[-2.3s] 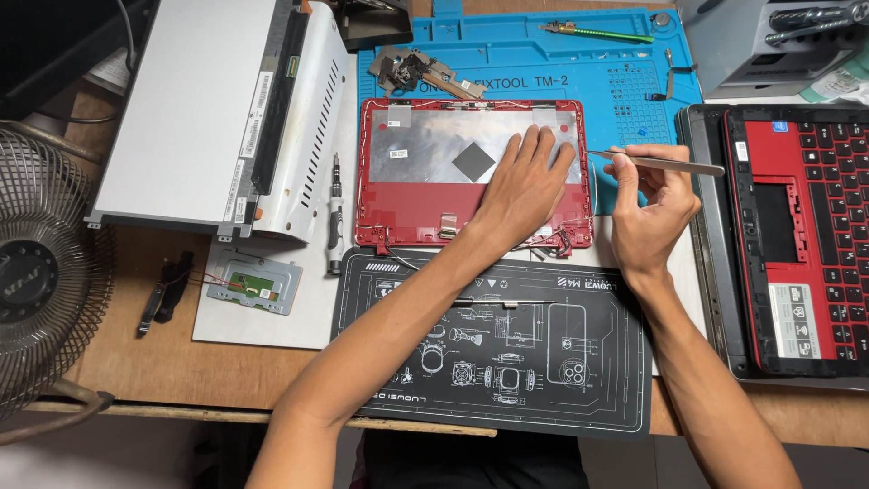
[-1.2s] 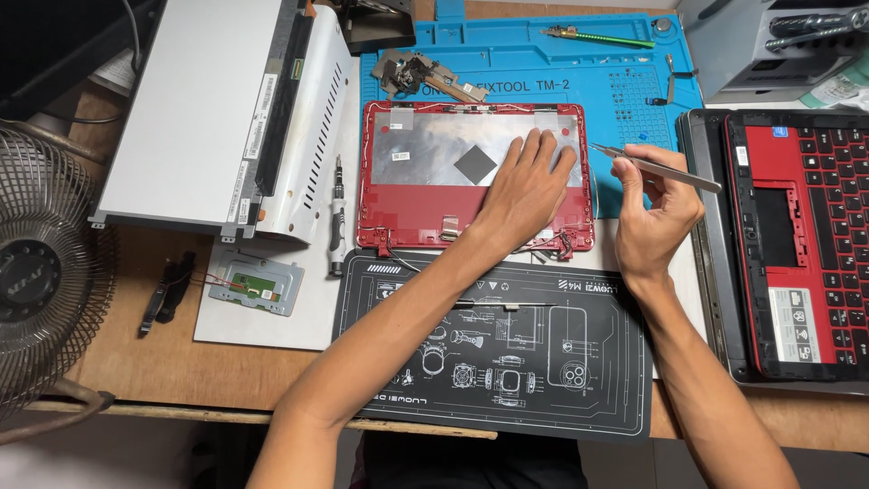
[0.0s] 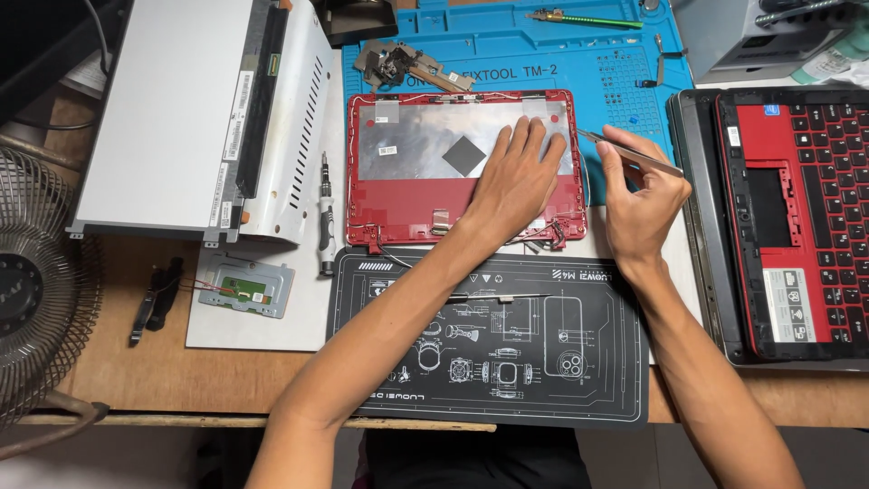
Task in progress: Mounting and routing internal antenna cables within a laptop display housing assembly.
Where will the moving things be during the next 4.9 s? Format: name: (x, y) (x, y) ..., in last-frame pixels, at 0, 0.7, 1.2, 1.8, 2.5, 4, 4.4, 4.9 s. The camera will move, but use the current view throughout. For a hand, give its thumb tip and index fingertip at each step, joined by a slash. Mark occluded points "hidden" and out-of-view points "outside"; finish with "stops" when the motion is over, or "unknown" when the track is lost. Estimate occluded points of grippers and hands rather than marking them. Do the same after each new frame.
metal tweezers: (630, 153) (628, 142) (641, 107) stops
thin white antenna cable: (582, 160) (578, 154) (574, 141) (576, 147) (580, 151) (581, 146) stops
left hand: (556, 164)/(557, 137) (557, 166)/(556, 136) (556, 167)/(554, 139) (557, 162)/(556, 137) (463, 318)/(485, 302) (554, 122)/(567, 98) (547, 132)/(561, 109) (549, 131)/(558, 120)
right hand: (602, 141)/(606, 129) (602, 131)/(598, 127) (614, 100)/(610, 99) (612, 103)/(606, 104) (615, 106)/(608, 106) (617, 102)/(609, 104) stops

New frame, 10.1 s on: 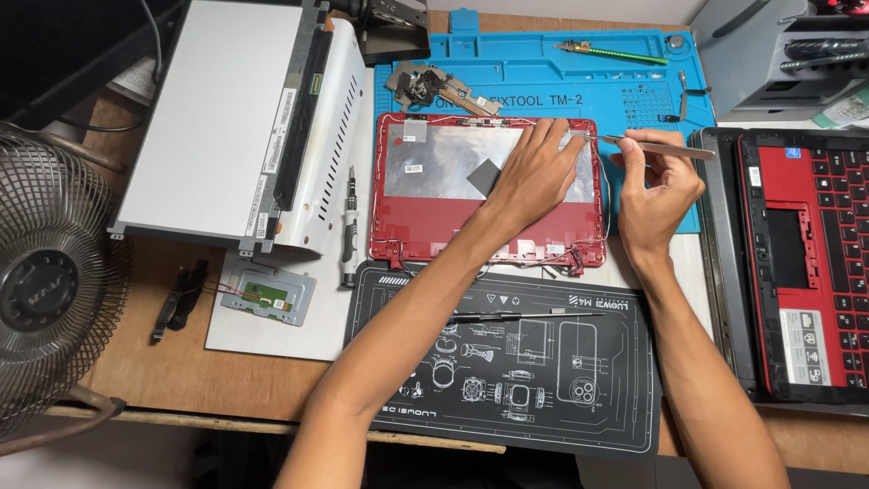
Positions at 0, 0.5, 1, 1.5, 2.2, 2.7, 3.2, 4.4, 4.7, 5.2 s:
metal tweezers: (654, 147) (656, 146) (655, 147) (660, 147) (672, 146) (655, 146) (634, 152) stops
left hand: (571, 159)/(576, 149) (573, 160)/(576, 150) (571, 158)/(577, 148) (572, 159)/(577, 150) (559, 145)/(559, 131) stops
right hand: (628, 134)/(625, 135) (630, 134)/(625, 135) (626, 135)/(624, 134) (633, 135)/(628, 134) (647, 134)/(642, 131) (630, 132)/(631, 128) (607, 142)/(605, 135) stops

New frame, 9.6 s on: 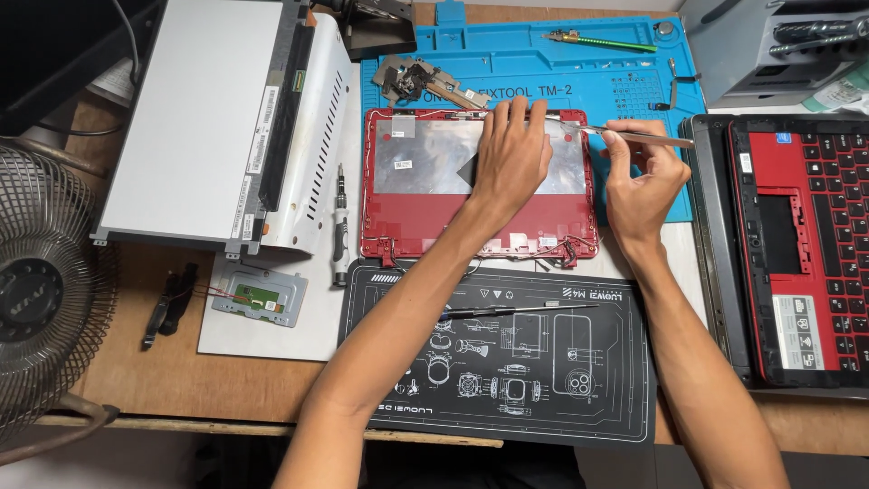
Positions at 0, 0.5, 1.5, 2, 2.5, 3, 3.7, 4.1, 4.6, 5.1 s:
metal tweezers: (635, 136) (633, 139) (624, 147) (614, 144) (611, 144) (595, 145) (588, 147) (588, 150) (595, 144) (594, 143)
left hand: (543, 138)/(541, 110) (527, 131)/(529, 114) (530, 131)/(532, 117) (529, 131)/(533, 117) (529, 132)/(533, 117) (532, 131)/(525, 115) (532, 130)/(524, 114) (532, 131)/(524, 116) (532, 131)/(526, 113) (532, 130)/(534, 115)
right hand: (609, 127)/(604, 128) (611, 127)/(605, 130) (598, 134)/(597, 136) (588, 136)/(590, 135) (592, 134)/(585, 124) (578, 140)/(575, 131) (573, 143)/(569, 135) (577, 141)/(569, 137) (580, 140)/(577, 132) (580, 138)/(579, 128)

